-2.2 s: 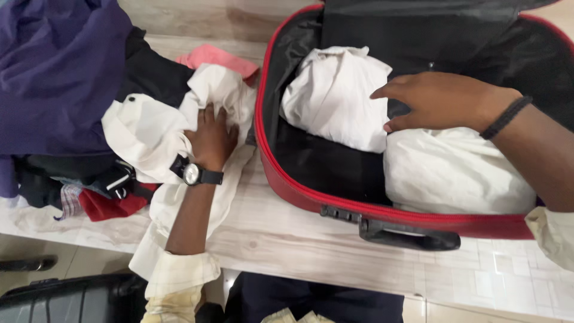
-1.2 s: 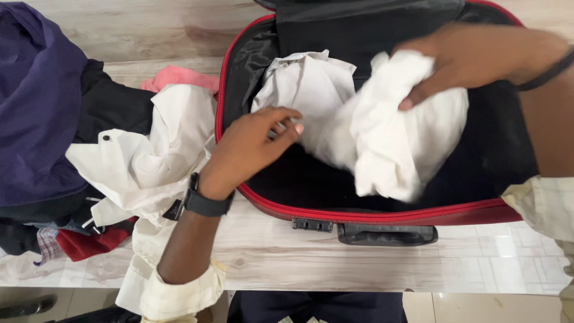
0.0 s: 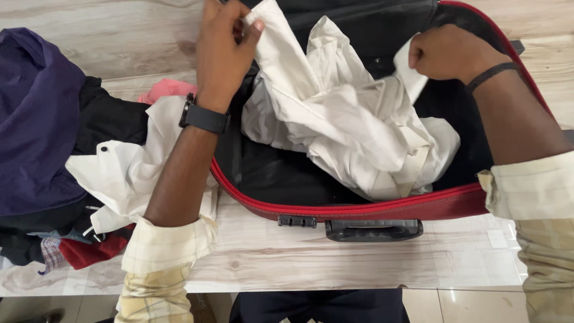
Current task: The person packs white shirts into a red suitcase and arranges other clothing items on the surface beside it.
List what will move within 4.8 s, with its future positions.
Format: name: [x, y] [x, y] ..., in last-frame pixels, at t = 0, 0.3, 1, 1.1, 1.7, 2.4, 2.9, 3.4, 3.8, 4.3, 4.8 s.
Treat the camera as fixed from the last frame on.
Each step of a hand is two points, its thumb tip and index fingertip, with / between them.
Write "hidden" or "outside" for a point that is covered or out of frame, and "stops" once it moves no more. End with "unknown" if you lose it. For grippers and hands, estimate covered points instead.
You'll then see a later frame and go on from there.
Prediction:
white button-up shirt: [359, 126] [350, 128] [353, 127] [355, 128] [362, 87] [337, 84] [386, 85] [356, 105] [362, 100] [359, 97] [354, 108]
left hand: [265, 27]/[250, 25] [292, 72]/[305, 44] [314, 121]/[308, 122] [310, 116]/[304, 117] unknown
right hand: [422, 60]/[415, 61] [372, 77]/[362, 49] [390, 157]/[369, 120] [393, 152]/[372, 118] outside/[408, 16] [382, 39]/[392, 3] unknown

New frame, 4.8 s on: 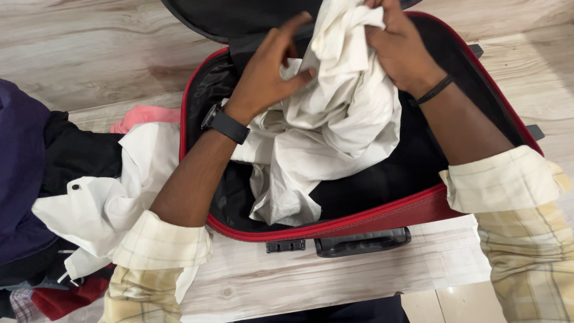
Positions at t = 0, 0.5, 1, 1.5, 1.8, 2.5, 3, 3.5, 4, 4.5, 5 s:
white button-up shirt: [327, 117] [325, 119] [326, 123] [325, 123] [326, 123] [326, 125] [327, 125] [329, 118] [322, 118] [344, 113] [382, 117]
left hand: [309, 65]/[299, 27] [300, 41]/[296, 53] [320, 51]/[321, 55] [326, 54]/[316, 64] [328, 59]/[328, 56] [334, 68]/[319, 56] [334, 69]/[321, 57] [319, 53]/[307, 46] [286, 12]/[271, 8] [290, 127]/[293, 80] [347, 155]/[349, 119]
right hand: [364, 33]/[363, 9] [365, 24]/[378, 6] [325, 56]/[338, 48] [343, 37]/[342, 42] [343, 46]/[341, 53] [333, 52]/[332, 59] [335, 47]/[336, 56] [367, 13]/[362, 22] [324, 92]/[325, 41] outside/[408, 15] outside/[433, 13]

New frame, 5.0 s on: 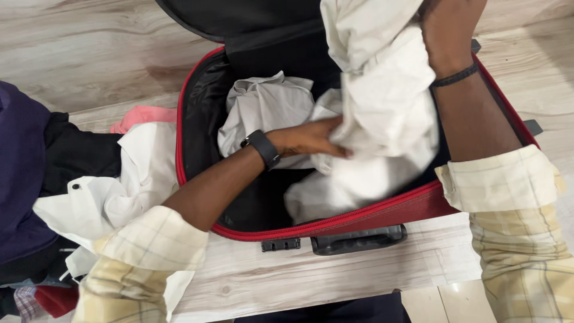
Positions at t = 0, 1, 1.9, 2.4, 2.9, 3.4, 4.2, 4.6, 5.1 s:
white button-up shirt: [381, 117] [338, 111] [343, 121] [339, 130] [330, 129] stops
left hand: [346, 156]/[348, 119] [203, 18]/[208, 9] [320, 52]/[312, 54] [323, 32]/[317, 35] [312, 33]/[313, 28] [319, 30]/[307, 45] [309, 36]/[303, 50] [302, 29]/[299, 41] [308, 28]/[306, 39]
right hand: outside/[432, 11] [362, 22]/[365, 11] [335, 45]/[340, 32] [331, 35]/[340, 32] [322, 32]/[328, 33] [326, 26]/[336, 29] [328, 43]/[330, 49] [318, 36]/[320, 43] [326, 32]/[323, 41]

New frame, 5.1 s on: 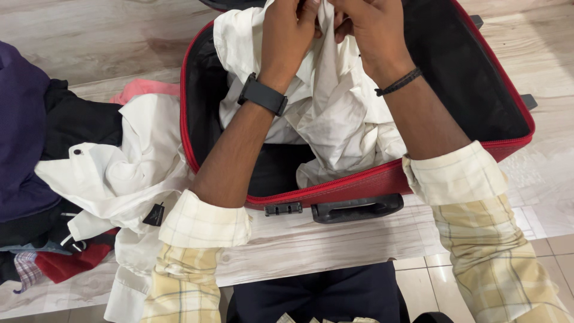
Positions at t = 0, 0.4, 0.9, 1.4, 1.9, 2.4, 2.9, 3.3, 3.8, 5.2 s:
white button-up shirt: [336, 99] [334, 101] [332, 100] [336, 99] [338, 101] [336, 98] [337, 97] [337, 96] [341, 92] [341, 87]
left hand: outside/[315, 5] outside outside/[311, 6] outside [327, 0]/[324, 11] outside outside outside outside outside
right hand: outside/[333, 7] outside outside [334, 3]/[336, 8] [343, 4]/[342, 7] outside outside/[338, 1] outside outside outside

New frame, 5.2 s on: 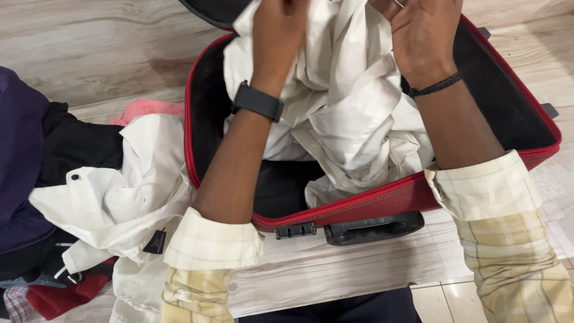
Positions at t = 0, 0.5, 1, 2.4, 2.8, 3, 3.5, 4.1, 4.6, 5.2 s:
white button-up shirt: [350, 103] [345, 104] [359, 97] [359, 114] [361, 112] [360, 112] [358, 111] [360, 115] [360, 110] [362, 109]
left hand: outside outside [333, 3]/outside [354, 23]/[342, 27] [347, 17]/[340, 16] [342, 19]/[335, 19] [344, 16]/[338, 14] [345, 22]/[339, 15] [327, 19]/outside [345, 23]/[343, 23]
right hand: outside [339, 38]/[356, 19] [424, 4]/[428, 1] [368, 10]/[366, 15] [365, 14]/[362, 16] [357, 16]/[353, 18] [359, 8]/[353, 15] [367, 8]/[357, 16] outside outside/[389, 7]

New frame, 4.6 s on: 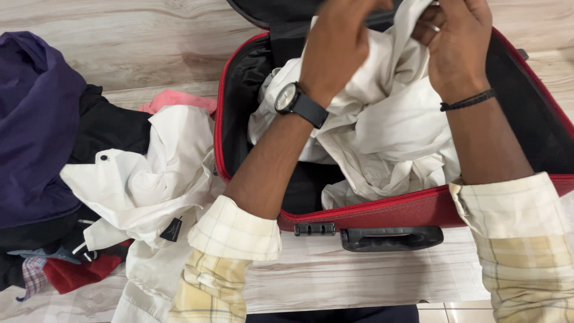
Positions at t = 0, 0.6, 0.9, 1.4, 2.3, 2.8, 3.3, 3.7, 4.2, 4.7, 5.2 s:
white button-up shirt: [387, 118] [388, 117] [385, 119] [386, 119] [389, 117] [389, 118] [387, 119] [392, 119] [382, 114] [373, 100] [370, 105]
left hand: [364, 25]/[374, 4] [380, 31]/[378, 31] [376, 15]/[373, 15] [381, 19]/[376, 20] [377, 20]/[364, 17] [378, 32]/[383, 13] [396, 40]/[379, 41] [379, 86]/[377, 61] [339, 11]/[336, 10] [334, 9]/[329, 15] [367, 14]/[356, 27]
right hand: outside outside/[427, 18] [385, 31]/[399, 30] [401, 20]/[405, 29] [399, 16]/[394, 18] [410, 9]/[402, 11] [423, 1]/[417, 18] outside/[432, 10] [390, 89]/[406, 24] [406, 71]/[402, 57] [410, 37]/[422, 9]

